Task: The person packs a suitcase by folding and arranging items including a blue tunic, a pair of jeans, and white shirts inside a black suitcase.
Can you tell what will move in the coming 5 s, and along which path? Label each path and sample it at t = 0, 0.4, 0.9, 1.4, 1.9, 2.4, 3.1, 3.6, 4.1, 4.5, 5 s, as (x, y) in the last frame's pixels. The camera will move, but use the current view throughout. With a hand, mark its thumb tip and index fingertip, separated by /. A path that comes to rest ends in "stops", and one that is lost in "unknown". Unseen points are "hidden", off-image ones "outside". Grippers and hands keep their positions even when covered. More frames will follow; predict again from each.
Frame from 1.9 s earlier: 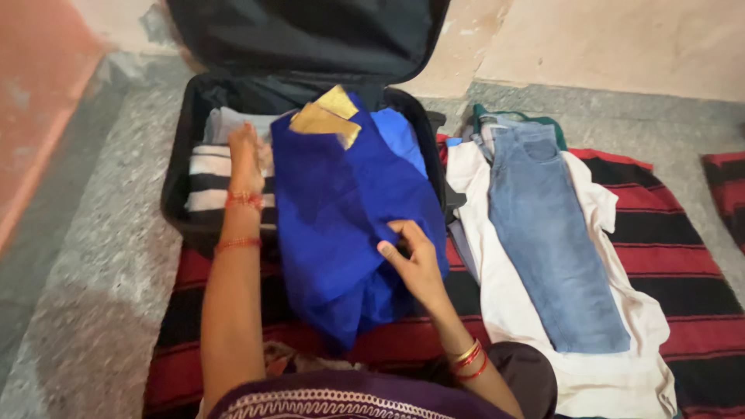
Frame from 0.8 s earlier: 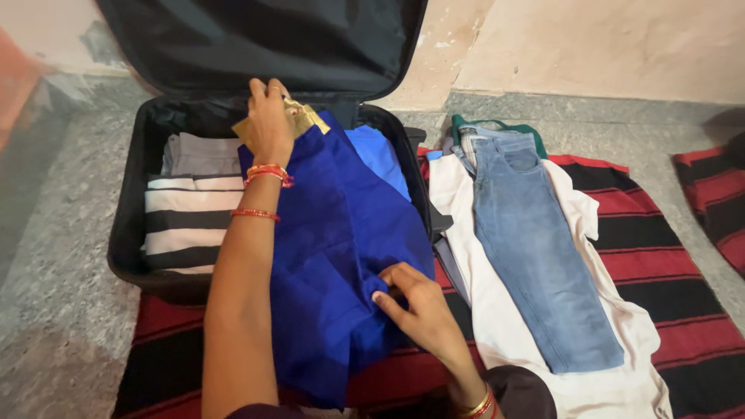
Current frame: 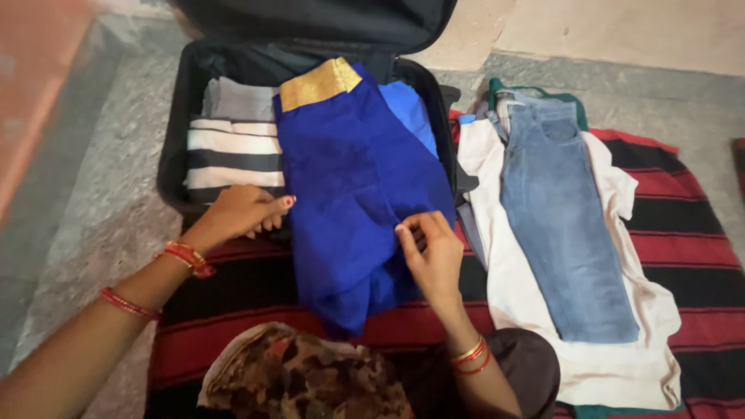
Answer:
blue tunic with gold collar: (361, 196) (357, 202) (358, 200) (358, 203) (358, 195) (357, 191) (389, 215) (400, 280) (394, 278) (397, 283) (400, 300)
left hand: (292, 192)/(275, 222) (339, 279)/(345, 270) (322, 273)/(345, 270) (314, 265)/(318, 276) (293, 124)/(286, 129) (297, 108)/(292, 88) (334, 207)/(331, 185) (354, 367)/(389, 362) (373, 244)/(363, 194) (381, 257)/(369, 223) (400, 294)/(393, 251)
right hand: (400, 227)/(406, 228) (422, 215)/(423, 219) (419, 233)/(426, 222) (421, 243)/(421, 238) (396, 243)/(390, 226) (397, 232)/(396, 228) (408, 249)/(406, 242) (410, 288)/(405, 277) (411, 287)/(404, 272) (427, 260)/(417, 245) (439, 302)/(449, 201)

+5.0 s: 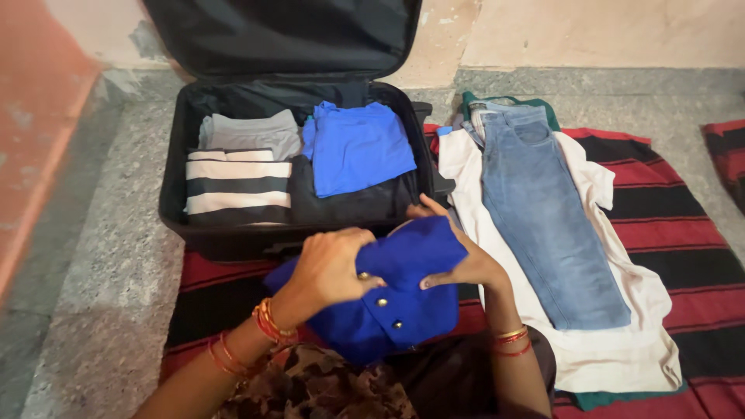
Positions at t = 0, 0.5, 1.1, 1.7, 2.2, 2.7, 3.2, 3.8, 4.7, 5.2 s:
blue tunic with gold collar: (382, 291) (340, 299) (205, 46) (238, 124) (244, 134) (248, 134) (256, 138) (248, 149) stops
left hand: (381, 285)/(372, 247) (333, 296)/(338, 242) (246, 143)/(255, 135) (222, 127)/(192, 95) (210, 119)/(188, 86) (191, 119)/(176, 89) (240, 131)/(222, 104) (262, 151)/(238, 119) (264, 153)/(237, 123) (265, 156)/(236, 127)
right hand: (418, 290)/(420, 197) (411, 281)/(400, 243) (306, 92)/(286, 77) (328, 126)/(305, 107) (296, 115)/(314, 95) (323, 125)/(324, 118) (326, 125)/(330, 121) (247, 133)/(245, 110) (278, 187)/(259, 146) (291, 221)/(260, 164)

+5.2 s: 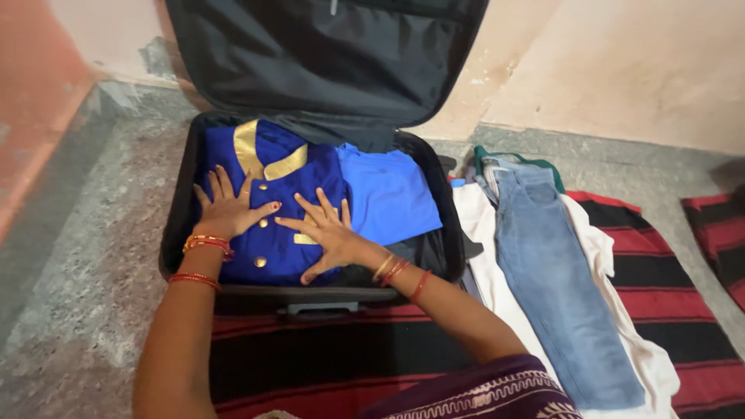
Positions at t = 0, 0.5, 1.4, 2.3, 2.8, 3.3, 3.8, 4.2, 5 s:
blue tunic with gold collar: (274, 207) (267, 205) (261, 215) (319, 229) stops
light blue jeans: (549, 279) (549, 279) (549, 279) (549, 279) (549, 279) (549, 279) (549, 279) (557, 264) (529, 246)
left hand: (277, 207)/(248, 171) (270, 207)/(240, 178) (277, 191)/(250, 172) (534, 277)/(536, 261) (541, 335)/(547, 308) (544, 335)/(551, 311) (540, 334)/(550, 311) (539, 337)/(547, 309) (526, 339)/(515, 322)
right hand: (306, 287)/(279, 222) (303, 286)/(281, 228) (407, 327)/(407, 288) (563, 283)/(554, 279) (556, 291)/(555, 284) (577, 314)/(585, 314) (603, 370)/(640, 399) (599, 356)/(626, 356) (530, 284)/(538, 272)

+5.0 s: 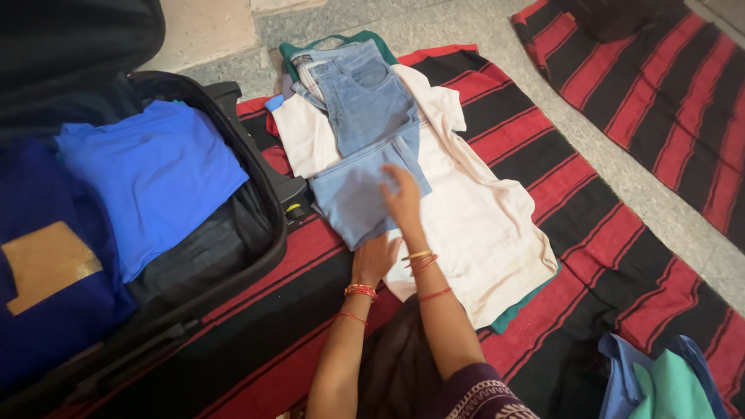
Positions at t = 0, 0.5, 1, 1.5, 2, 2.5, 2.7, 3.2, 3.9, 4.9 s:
light blue jeans: (367, 145) (368, 143) (383, 144) (425, 161) (417, 156) (403, 150) (403, 150) (399, 149) stops
left hand: (399, 239)/(386, 226) (401, 239)/(387, 229) (401, 237)/(389, 223) (402, 239)/(398, 210) (402, 238)/(399, 210) (402, 239)/(400, 212) (401, 238)/(399, 211) (400, 237)/(398, 211) (401, 238)/(399, 212) (400, 235)/(393, 211)
right hand: (382, 186)/(385, 170) (401, 179)/(411, 171) (442, 167)/(454, 157) (606, 220)/(661, 229) (532, 178)/(564, 179) (451, 176)/(459, 165) (438, 183)/(451, 170) (408, 186)/(414, 173) (406, 192)/(412, 181) (456, 199)/(476, 186)

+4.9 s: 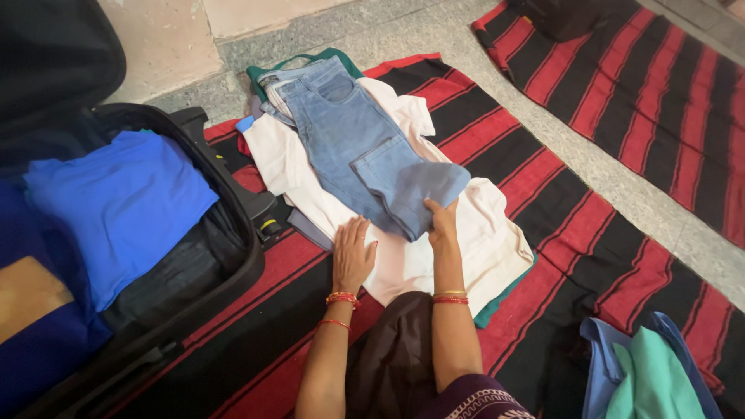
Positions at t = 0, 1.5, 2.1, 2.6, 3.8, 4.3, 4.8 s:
light blue jeans: (367, 154) (358, 170) (360, 170) (358, 164) (363, 184) stops
left hand: (375, 242)/(366, 219) (372, 246)/(365, 236) (372, 246)/(366, 235) (371, 243)/(364, 231) (366, 245)/(360, 228) (369, 247)/(362, 236) (369, 248)/(362, 235)
right hand: (427, 201)/(446, 187) (375, 177)/(384, 174) (408, 207)/(417, 212) (402, 192)/(405, 188) (334, 203)/(334, 180) (334, 182)/(349, 152) (328, 172)/(342, 152)

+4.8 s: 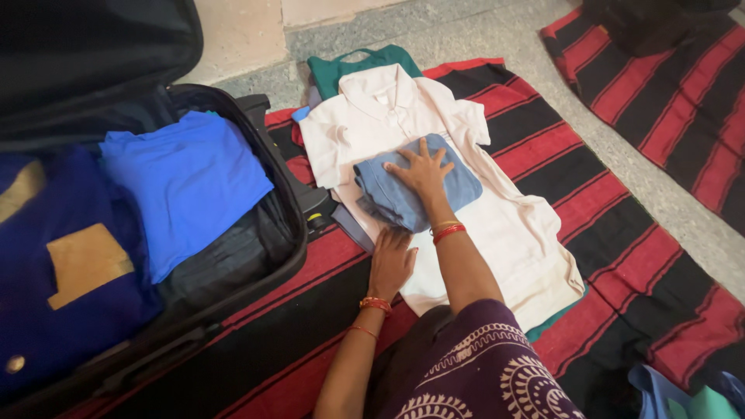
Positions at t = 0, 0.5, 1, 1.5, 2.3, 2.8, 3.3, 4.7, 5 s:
light blue jeans: (416, 183) (419, 184) (419, 182) (418, 187) (420, 186) (432, 152) (253, 259) (229, 247) (200, 228)
left hand: (416, 250)/(411, 236) (408, 251)/(408, 243) (402, 243)/(394, 212) (394, 246)/(384, 213) (387, 248)/(384, 217) (353, 234)/(341, 203) (102, 245)/(165, 220) (148, 261)/(132, 232) (122, 241)/(102, 213)
right hand: (384, 169)/(399, 150) (388, 175)/(402, 151) (398, 208)/(402, 185) (451, 199)/(455, 202) (438, 189)/(437, 182) (438, 183)/(461, 160) (296, 311)/(230, 289) (301, 265)/(305, 191) (282, 252)/(289, 194)

